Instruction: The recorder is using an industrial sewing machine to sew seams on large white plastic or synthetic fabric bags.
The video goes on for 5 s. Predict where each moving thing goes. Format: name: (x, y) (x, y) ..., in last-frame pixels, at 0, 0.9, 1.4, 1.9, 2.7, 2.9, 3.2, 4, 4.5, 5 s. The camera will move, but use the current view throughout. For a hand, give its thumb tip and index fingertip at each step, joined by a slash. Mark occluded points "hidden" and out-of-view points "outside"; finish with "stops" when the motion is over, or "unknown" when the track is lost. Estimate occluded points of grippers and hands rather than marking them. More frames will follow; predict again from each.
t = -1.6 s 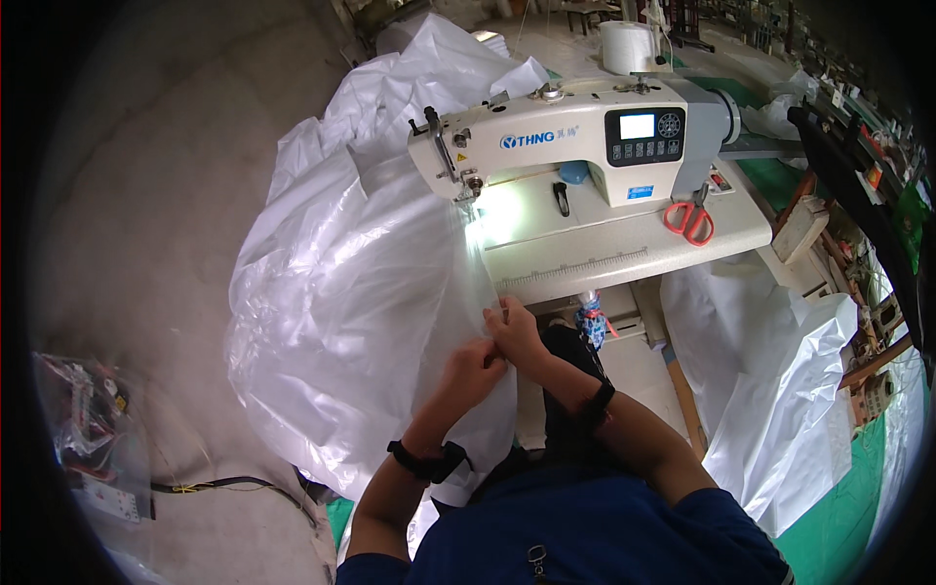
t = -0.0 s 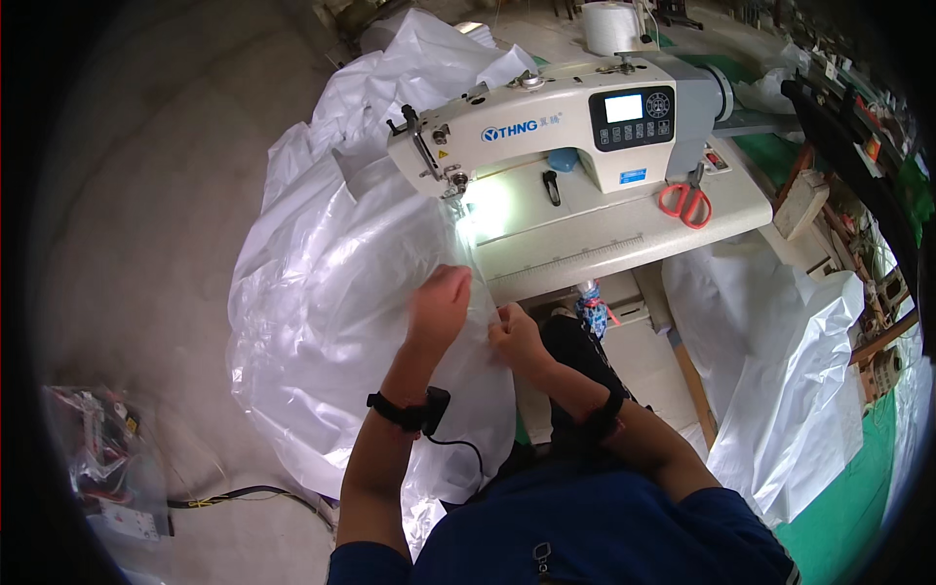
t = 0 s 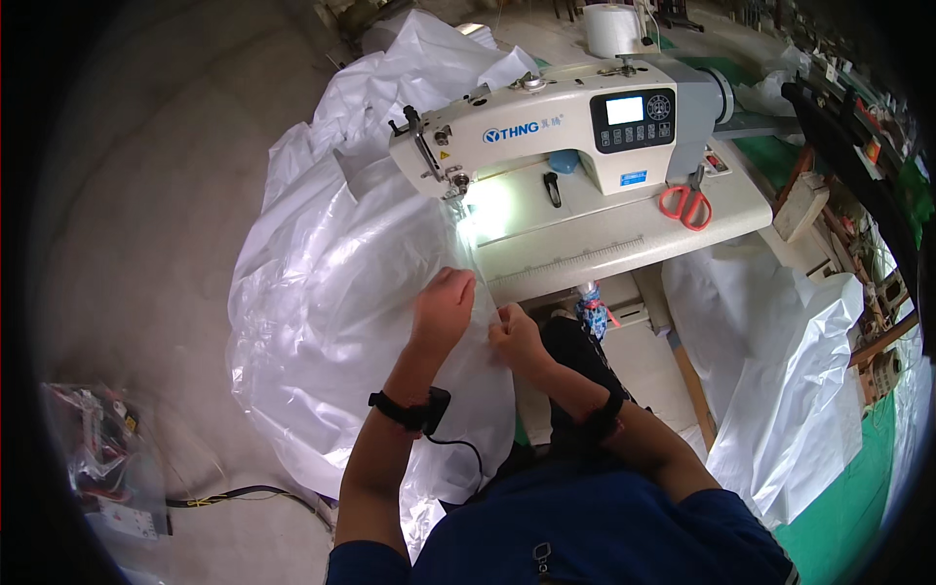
left hand: (476, 282)/(467, 269) (472, 277)/(465, 276) (482, 282)/(470, 276) (472, 279)/(468, 263) (486, 281)/(485, 278) (480, 273)/(470, 277) (486, 274)/(475, 280) (506, 332)/(495, 347) (485, 281)/(481, 271) (481, 280)/(472, 270)
right hand: (492, 326)/(496, 321) (486, 293)/(491, 291) (491, 292)/(499, 293) (493, 288)/(496, 279) (508, 276)/(495, 291) (491, 283)/(501, 294) (482, 292)/(501, 283) (497, 279)/(505, 277) (498, 283)/(508, 279) (505, 275)/(510, 279)

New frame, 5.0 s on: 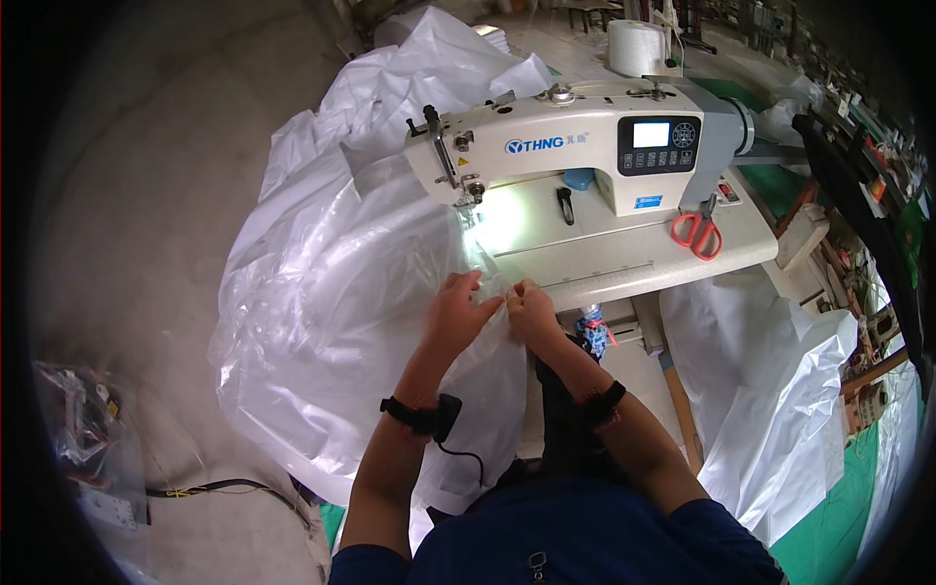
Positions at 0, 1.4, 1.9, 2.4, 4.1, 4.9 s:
left hand: (487, 293)/(478, 281) (474, 289)/(486, 274) (437, 313)/(441, 290) (360, 300)/(344, 283) (459, 369)/(449, 356) (458, 388)/(454, 386)
right hand: (511, 290)/(515, 294) (507, 281)/(513, 273) (505, 299)/(503, 276) (482, 262)/(489, 263) (500, 365)/(488, 361) (496, 330)/(497, 305)

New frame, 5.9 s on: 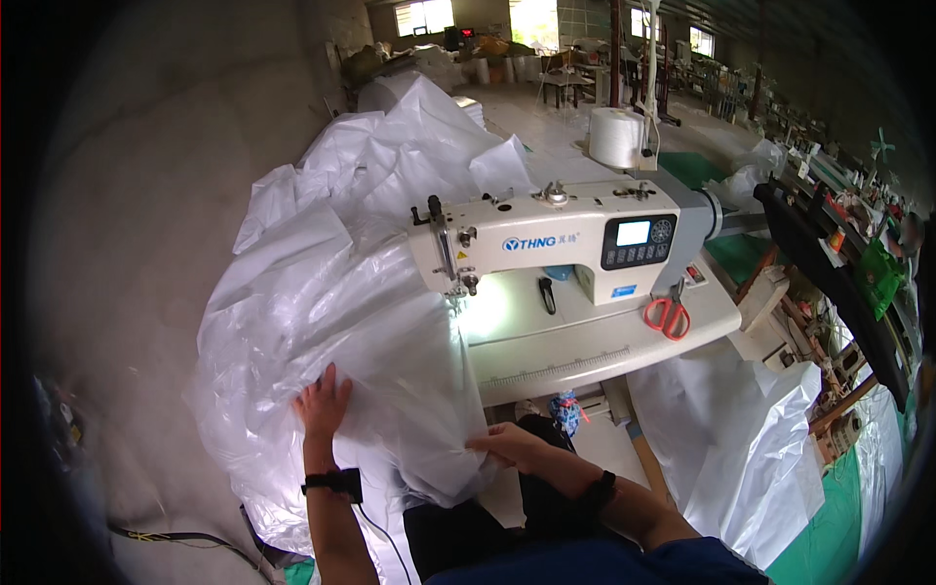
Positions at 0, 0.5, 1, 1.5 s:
large translucent white plastic bag: (342, 336) (346, 377) (350, 385) (350, 378)
left hand: (349, 386)/(329, 366) (336, 409)/(319, 392) (493, 459)/(484, 454) (422, 477)/(429, 463)
right hand: (471, 443)/(470, 446) (480, 478)/(480, 477) (491, 437)/(485, 437) (514, 458)/(502, 440)

